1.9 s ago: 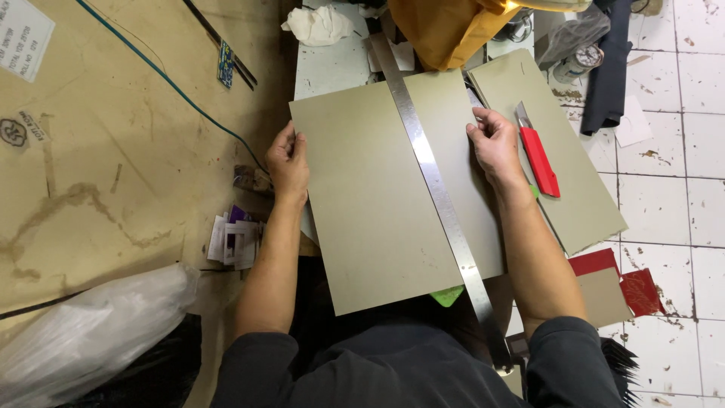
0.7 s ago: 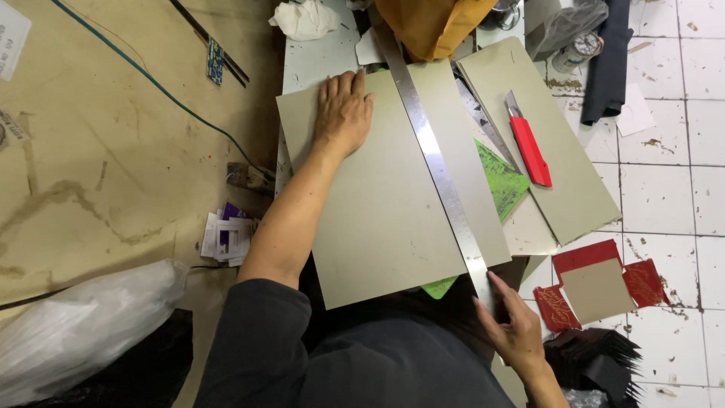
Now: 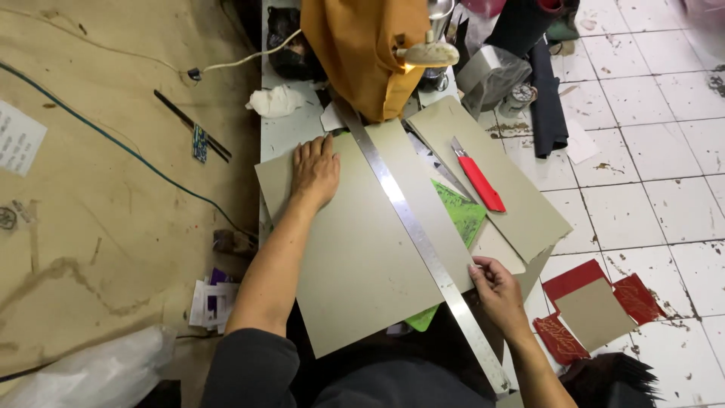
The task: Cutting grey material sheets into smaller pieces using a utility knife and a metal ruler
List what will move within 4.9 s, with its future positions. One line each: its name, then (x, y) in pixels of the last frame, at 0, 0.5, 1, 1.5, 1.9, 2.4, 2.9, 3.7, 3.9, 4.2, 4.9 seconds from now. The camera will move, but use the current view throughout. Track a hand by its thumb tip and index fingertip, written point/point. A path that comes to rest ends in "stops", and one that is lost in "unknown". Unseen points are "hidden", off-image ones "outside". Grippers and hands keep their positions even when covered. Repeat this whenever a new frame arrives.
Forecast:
long metal ruler: (417, 236) (417, 236) (422, 241) (400, 240) (391, 239) stops
right hand: (471, 268)/(471, 260) (469, 264)/(464, 268) (468, 297)/(486, 278) (435, 335)/(443, 300) (422, 335)/(431, 300) (418, 337)/(426, 302) (416, 336)/(436, 295) (421, 334)/(434, 294) (421, 334)/(434, 294) (420, 332)/(441, 288) (419, 333)/(427, 297)

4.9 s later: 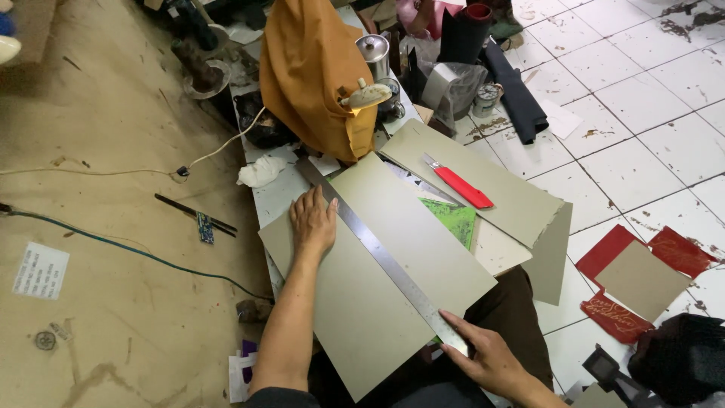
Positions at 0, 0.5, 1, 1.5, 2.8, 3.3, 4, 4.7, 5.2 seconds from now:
right hand: (444, 348)/(440, 310) (443, 349)/(443, 306) (444, 348)/(451, 298) (444, 348)/(441, 306) stops

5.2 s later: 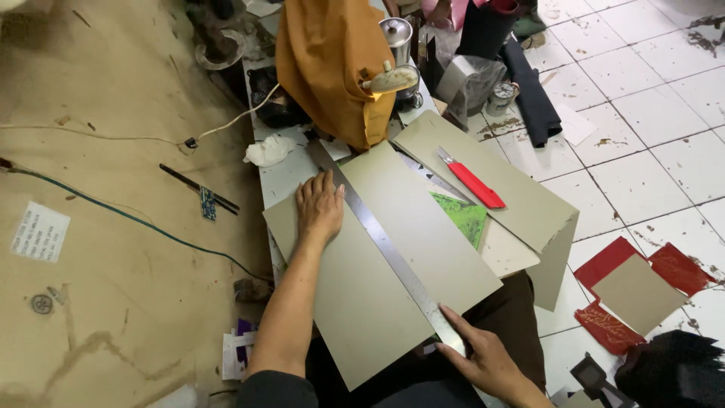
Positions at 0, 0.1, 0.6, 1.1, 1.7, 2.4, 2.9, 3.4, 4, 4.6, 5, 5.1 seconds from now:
right hand: (440, 348)/(441, 305) (439, 348)/(441, 305) (440, 347)/(439, 304) (441, 352)/(439, 312) (436, 355)/(436, 313) (438, 359)/(442, 321) (440, 358)/(441, 321) (441, 360)/(442, 322) (440, 360)/(442, 321) (439, 360)/(441, 321) (441, 363)/(444, 324) (444, 369)/(446, 328)

